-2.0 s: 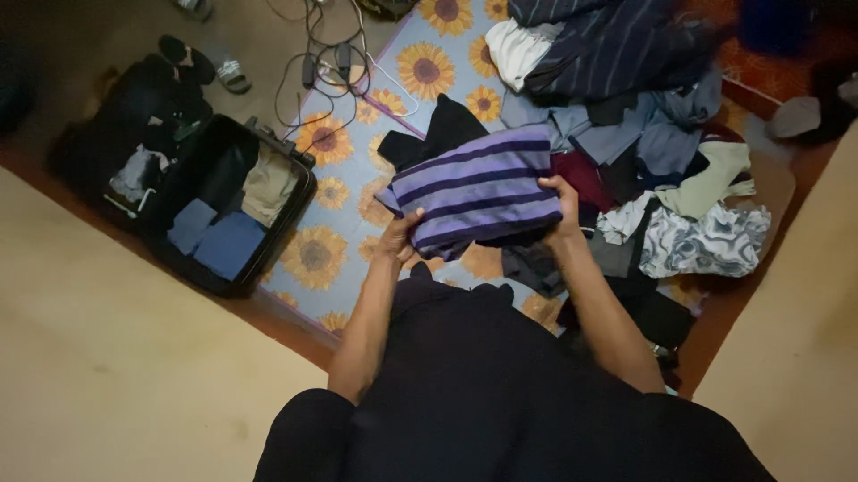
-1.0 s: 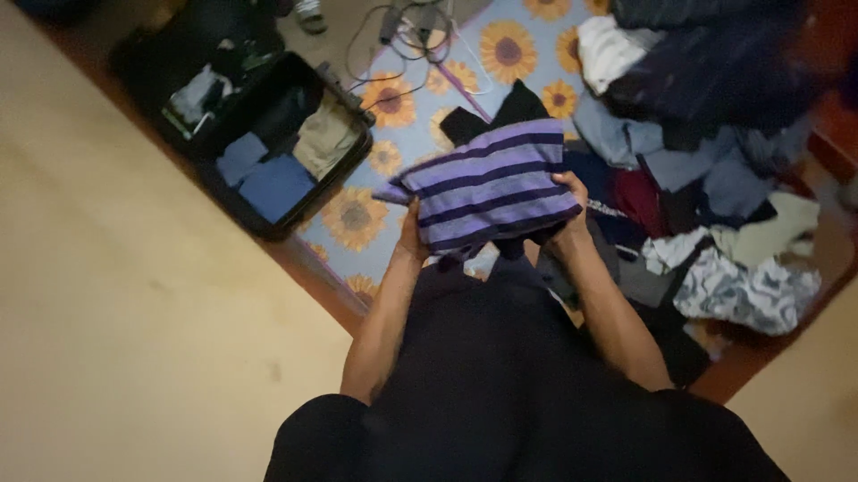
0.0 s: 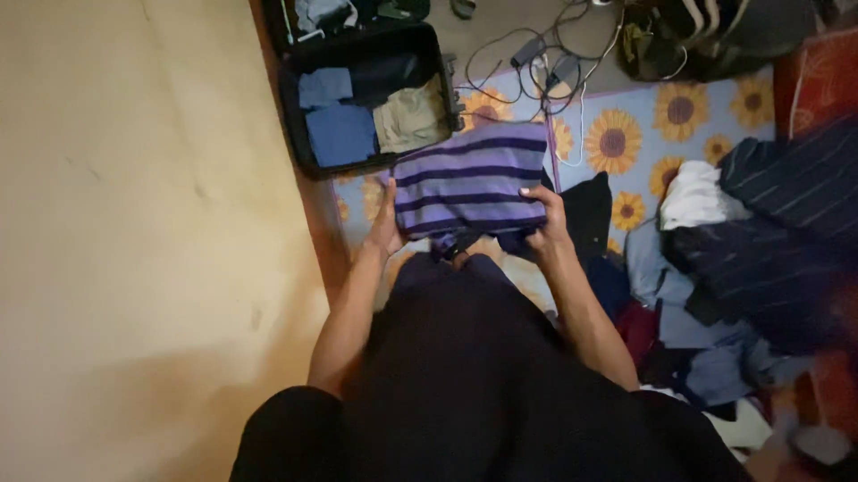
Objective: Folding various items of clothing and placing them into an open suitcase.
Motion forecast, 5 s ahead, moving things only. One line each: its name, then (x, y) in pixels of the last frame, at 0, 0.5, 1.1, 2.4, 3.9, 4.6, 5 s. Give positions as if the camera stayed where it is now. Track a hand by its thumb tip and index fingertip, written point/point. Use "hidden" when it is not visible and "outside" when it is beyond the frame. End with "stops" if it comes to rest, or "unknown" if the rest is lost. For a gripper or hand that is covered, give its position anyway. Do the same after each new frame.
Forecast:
purple striped garment: (469, 185) (443, 163) (365, 94) (355, 14) (397, 27) stops
left hand: (391, 180)/(419, 177) (376, 166)/(423, 162) (328, 103)/(328, 99) (331, 48)/(314, 30) (501, 153)/(505, 148) (544, 242)/(545, 233) (548, 286)/(550, 277)
right hand: (526, 188)/(511, 180) (481, 163)/(465, 160) (397, 79)/(396, 76) (385, 41)/(390, 15) (512, 149)/(497, 137) (560, 247)/(550, 225) (563, 282)/(552, 266)

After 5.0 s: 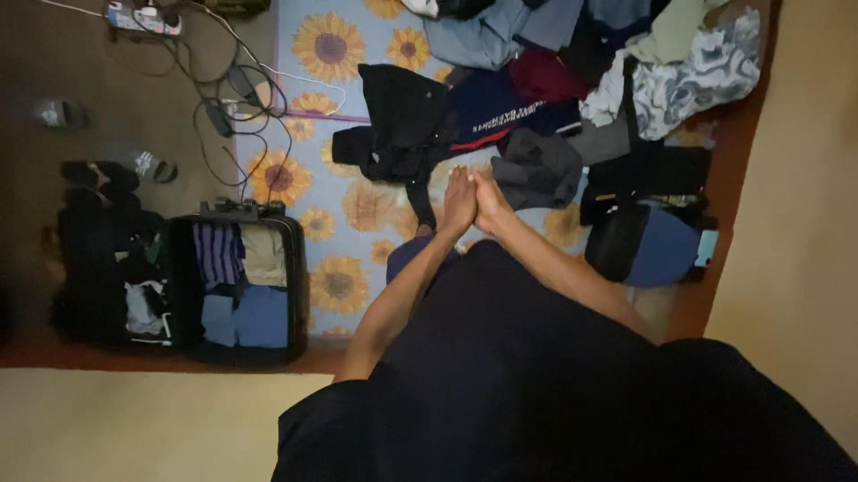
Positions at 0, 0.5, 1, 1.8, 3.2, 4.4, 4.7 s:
maroon garment: (544, 78) (544, 78) (544, 78) (491, 112) (448, 99) (409, 188) (394, 272)
left hand: (474, 182)/(467, 170) (487, 162)/(478, 154) (528, 125)/(520, 129) (481, 129)/(473, 125) (461, 150)/(450, 124) (379, 210)/(402, 196) (339, 260)/(364, 244)
right hand: (473, 172)/(454, 172) (501, 167)/(476, 170) (553, 124)/(531, 133) (512, 131)/(500, 136) (463, 118)/(462, 128) (465, 182)/(434, 158) (420, 229)/(397, 207)

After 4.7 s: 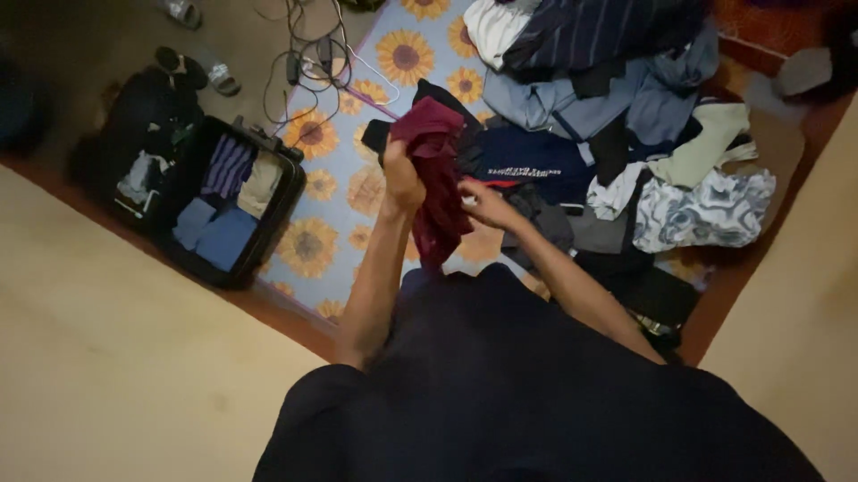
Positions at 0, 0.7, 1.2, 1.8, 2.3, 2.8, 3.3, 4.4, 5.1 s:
maroon garment: (433, 174) (452, 200) (438, 217) (464, 206) (456, 200) (451, 214) (418, 216) (372, 253) (418, 244)
left hand: (408, 123)/(429, 116) (466, 230)/(441, 206) (402, 177)/(421, 177) (454, 208)/(430, 200) (383, 181)/(399, 175) (396, 262)/(389, 214) (381, 206)/(381, 204) (340, 232)/(343, 230) (391, 216)/(406, 232)
right hand: (460, 205)/(452, 182) (458, 175)/(448, 168) (454, 206)/(454, 178) (475, 181)/(471, 178) (520, 169)/(526, 154) (529, 165)/(513, 157) (483, 197)/(484, 190) (519, 161)/(513, 173) (443, 226)/(439, 216)

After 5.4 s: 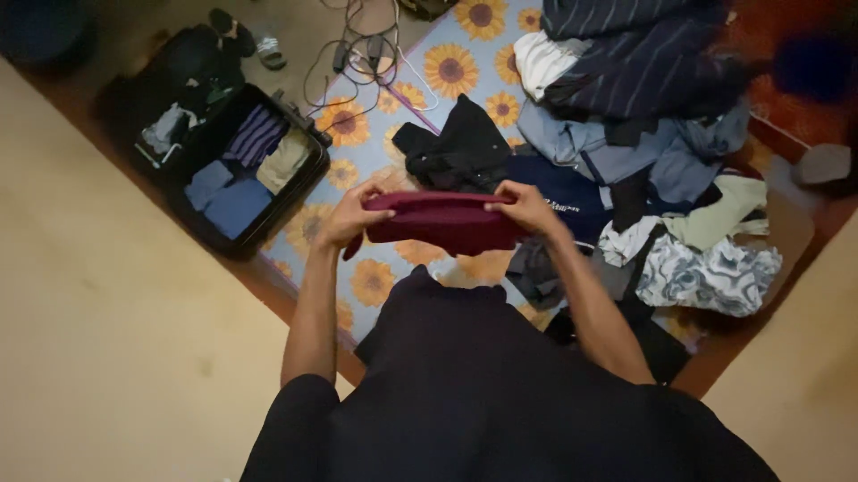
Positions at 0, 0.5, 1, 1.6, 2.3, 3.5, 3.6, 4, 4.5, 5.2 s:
maroon garment: (441, 220) (440, 210) (463, 210) (473, 172) (485, 192) (480, 194) (481, 198) (469, 199) (472, 191) (476, 185)
left hand: (390, 213)/(390, 199) (345, 193)/(349, 183) (352, 186)/(355, 184) (382, 181)/(379, 190) (368, 169)/(376, 172) (368, 165)/(365, 160) (360, 165)/(359, 165) (363, 174)/(352, 161) (354, 180)/(349, 177) (461, 181)/(464, 180)
right hand: (490, 198)/(496, 202) (546, 195)/(534, 187) (576, 199)/(582, 200) (557, 198)/(543, 202) (594, 161)/(576, 163) (597, 161)/(593, 158) (594, 162)/(587, 161) (569, 191)/(574, 171) (595, 184)/(600, 176) (491, 185)/(489, 180)

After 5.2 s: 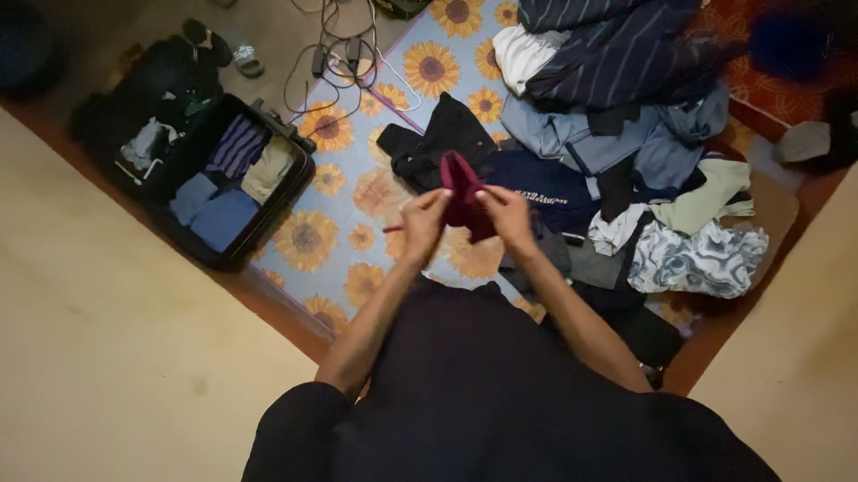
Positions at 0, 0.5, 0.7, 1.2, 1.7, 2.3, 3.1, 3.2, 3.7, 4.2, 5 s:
maroon garment: (464, 195) (468, 195) (468, 222) (458, 205) (467, 193) (488, 190) (500, 191) (501, 187) (520, 199) (532, 211) (538, 190)
left hand: (448, 193)/(452, 191) (460, 208)/(460, 195) (454, 208)/(458, 200) (405, 187)/(406, 181) (409, 178)/(414, 172) (438, 202)/(440, 196) (429, 200)/(419, 199) (429, 203)/(417, 202) (452, 229)/(452, 203) (479, 231)/(479, 174) (451, 207)/(460, 196)
right hand: (479, 195)/(478, 190) (481, 205)/(467, 201) (489, 208)/(486, 193) (515, 203)/(513, 193) (526, 192)/(525, 180) (526, 182)/(515, 166) (558, 176)/(544, 166) (558, 176)/(546, 166) (577, 177)/(563, 167) (592, 190)/(572, 178) (601, 174)/(591, 167)

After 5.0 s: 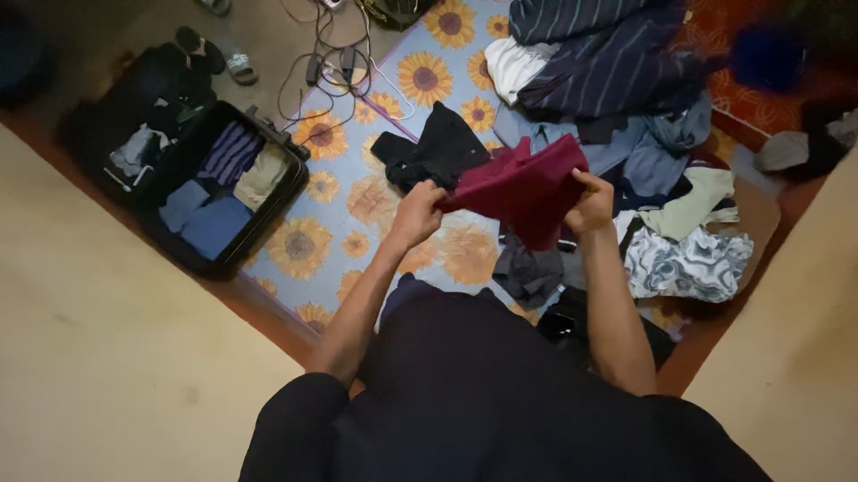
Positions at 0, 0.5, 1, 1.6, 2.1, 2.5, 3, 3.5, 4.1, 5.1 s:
maroon garment: (520, 187) (518, 202) (515, 200) (514, 199) (482, 205) (451, 202) (444, 231) (454, 213) (441, 216) (475, 229)
left hand: (437, 208)/(445, 197) (465, 218)/(465, 203) (457, 212)/(459, 195) (446, 221)/(449, 221) (431, 196)/(429, 199) (442, 211)/(443, 187) (436, 225)/(462, 207) (379, 193)/(429, 189) (399, 199)/(402, 193) (484, 257)/(456, 223)
right hand: (577, 169)/(568, 163) (580, 178)/(561, 161) (579, 178)/(562, 166) (569, 179)/(559, 170) (528, 191)/(521, 184) (452, 265)/(428, 243) (476, 243)/(464, 189) (490, 205)/(476, 197) (481, 210)/(480, 189) (479, 199)/(477, 201)

